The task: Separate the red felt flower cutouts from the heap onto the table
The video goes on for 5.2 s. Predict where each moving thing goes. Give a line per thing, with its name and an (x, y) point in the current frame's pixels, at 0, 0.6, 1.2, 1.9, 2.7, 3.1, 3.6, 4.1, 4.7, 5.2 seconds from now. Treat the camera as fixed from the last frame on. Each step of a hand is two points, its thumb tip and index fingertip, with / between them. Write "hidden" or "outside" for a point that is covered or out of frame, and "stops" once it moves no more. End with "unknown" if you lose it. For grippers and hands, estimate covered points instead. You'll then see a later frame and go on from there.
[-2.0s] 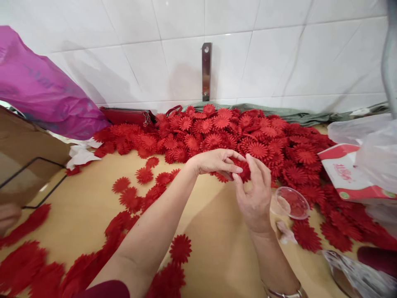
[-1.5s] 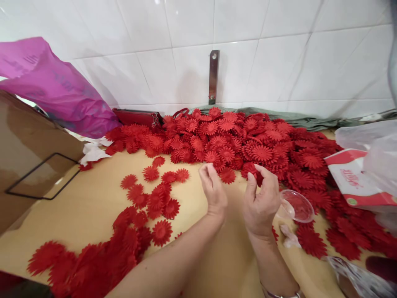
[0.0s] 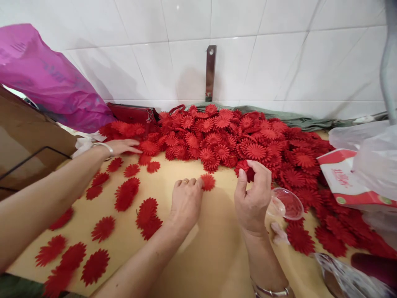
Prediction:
stack of red felt flowers: (244, 170) (204, 179) (226, 187) (284, 121) (266, 129) (265, 130) (266, 134) (263, 130) (267, 134) (267, 131)
left hand: (196, 188)/(198, 189) outside (214, 178)/(209, 186) (279, 103)/(300, 98) (264, 130)/(264, 122) (266, 129)/(258, 135) (269, 136)/(263, 134) (267, 130)/(263, 133) stops
right hand: (243, 172)/(246, 162) (206, 184)/(202, 172) (227, 191)/(224, 178) (275, 129)/(276, 113) (272, 135)/(277, 124) (267, 136)/(272, 124) (274, 133)/(268, 132) (270, 132)/(267, 123) (279, 129)/(270, 132) (278, 128)/(268, 132)

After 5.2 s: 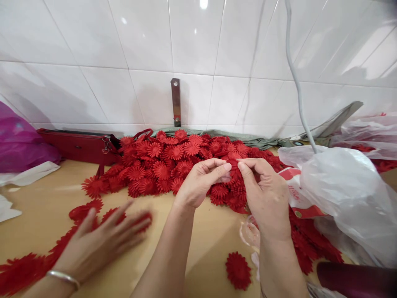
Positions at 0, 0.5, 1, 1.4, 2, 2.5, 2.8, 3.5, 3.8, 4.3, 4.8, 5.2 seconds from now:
stack of red felt flowers: (234, 166) (232, 168) (235, 170) (223, 174) (193, 208) (183, 220) (178, 229) (180, 226) (182, 227) (181, 229) (179, 226) (180, 222)
left hand: (235, 167)/(231, 168) (234, 167)/(227, 171) (237, 166)/(230, 170) (224, 167)/(217, 173) (191, 203)/(185, 207) (183, 223)/(183, 222) (174, 230)/(175, 228) (176, 228)/(179, 226) (178, 228)/(180, 227) (180, 234)/(182, 229) (176, 229)/(176, 226) (173, 225)/(171, 224)
right hand: (243, 164)/(236, 166) (237, 167)/(235, 167) (238, 166)/(233, 169) (234, 168)/(226, 172) (199, 203)/(196, 199) (188, 220)/(185, 217) (183, 225)/(183, 224) (182, 228)/(183, 228) (188, 225)/(185, 230) (184, 228)/(184, 231) (184, 227)/(188, 229) (187, 224)/(193, 225)

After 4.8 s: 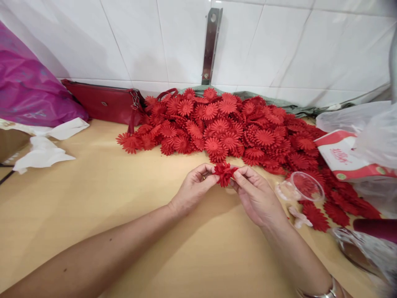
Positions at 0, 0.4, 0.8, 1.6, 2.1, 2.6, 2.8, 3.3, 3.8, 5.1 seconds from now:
stack of red felt flowers: (225, 174) (224, 171) (235, 169) (217, 171) (225, 173) (239, 167) (242, 166) (241, 168) (245, 167) (222, 176)
red felt flower cutout: hidden hidden hidden hidden hidden (216, 169) (212, 166) (212, 165) (198, 153) (178, 182)
left hand: (222, 176)/(219, 176) (216, 174)/(212, 174) (204, 169)/(203, 165) (220, 170)/(218, 178) (224, 176)/(227, 177) (214, 168)/(214, 174) (209, 164)/(212, 167) (207, 163)/(211, 169) (199, 161)/(203, 161) (224, 178)/(224, 181)
right hand: (235, 172)/(235, 177) (236, 171)/(239, 174) (241, 168)/(243, 170) (225, 179)/(228, 167) (232, 174)/(231, 176) (241, 169)/(243, 172) (241, 171)/(242, 165) (240, 167)/(238, 169) (244, 165)/(241, 170) (229, 177)/(228, 177)

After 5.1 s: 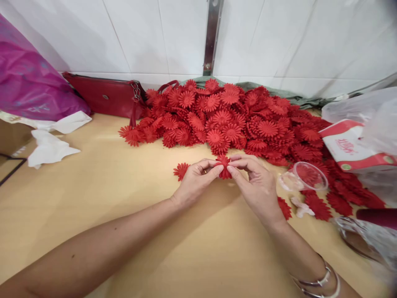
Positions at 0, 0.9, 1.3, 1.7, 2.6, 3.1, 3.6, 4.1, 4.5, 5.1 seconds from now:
stack of red felt flowers: (224, 166) (225, 171) (227, 170) (228, 168) (235, 163) (222, 163) (227, 169) (249, 156) (237, 158) (227, 162)
red felt flower cutout: hidden hidden hidden hidden hidden hidden hidden (217, 164) (203, 157) (209, 171)
left hand: (227, 167)/(226, 171) (228, 168)/(222, 173) (230, 170)/(228, 170) (229, 169)/(226, 171) (219, 163)/(219, 156) (221, 163)/(216, 170) (227, 168)/(228, 168) (212, 162)/(212, 168) (205, 165)/(202, 157) (224, 167)/(225, 168)
right hand: (231, 167)/(230, 167) (229, 167)/(227, 165) (232, 166)/(228, 168) (235, 163)/(235, 166) (235, 164)/(246, 150) (228, 170)/(238, 153) (232, 167)/(233, 167) (249, 156)/(253, 160) (237, 162)/(247, 156) (229, 169)/(242, 155)

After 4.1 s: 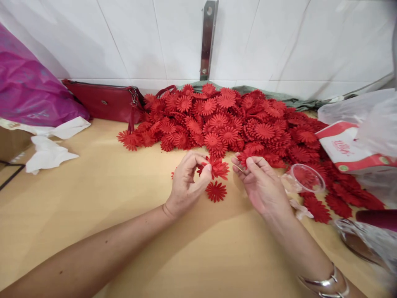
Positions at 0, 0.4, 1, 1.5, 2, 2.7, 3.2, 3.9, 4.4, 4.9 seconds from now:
stack of red felt flowers: (245, 159) (234, 162) (223, 166) (217, 172) (224, 172) (206, 159) (196, 152) (214, 170) (196, 160) (220, 177)
red felt flower cutout: (216, 191) (216, 191) (216, 191) (216, 191) (216, 191) (216, 191) (216, 191) (152, 211) (139, 207) (139, 207)
red felt flower cutout: (214, 168) (199, 161) (206, 175) (207, 176) (208, 177) (205, 182) (205, 182) (165, 190) (150, 186) (150, 186)
left hand: (208, 166)/(208, 172) (202, 169)/(199, 161) (221, 170)/(222, 172) (224, 172)/(219, 180) (227, 173)/(226, 176) (202, 158)/(206, 160) (198, 146)/(194, 155) (214, 170)/(211, 179) (198, 156)/(195, 163) (220, 175)/(219, 180)
right hand: (245, 159)/(249, 163) (233, 166)/(244, 159) (225, 173)/(237, 158) (226, 174)/(223, 170) (231, 169)/(233, 171) (263, 151)/(241, 157) (222, 176)/(219, 169) (240, 161)/(235, 156) (239, 162)/(234, 156) (222, 174)/(221, 173)

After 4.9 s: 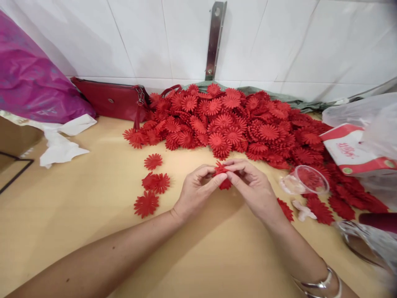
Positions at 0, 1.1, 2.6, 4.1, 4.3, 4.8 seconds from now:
stack of red felt flowers: (224, 175) (234, 184) hidden (239, 163) (222, 170) (219, 174)
red felt flower cutout: hidden (202, 203) (168, 178) stops
red felt flower cutout: hidden hidden (187, 186) (163, 198) stops
left hand: (225, 174)/(223, 179) (232, 184)/(231, 189) (234, 185)/(234, 187) (210, 169)/(220, 171) (224, 174)/(226, 171) (223, 171)/(223, 180)
right hand: (227, 173)/(225, 172) (229, 179)/(224, 155) (222, 186)/(218, 158) (246, 159)/(246, 162) (230, 169)/(228, 172) (226, 174)/(225, 173)

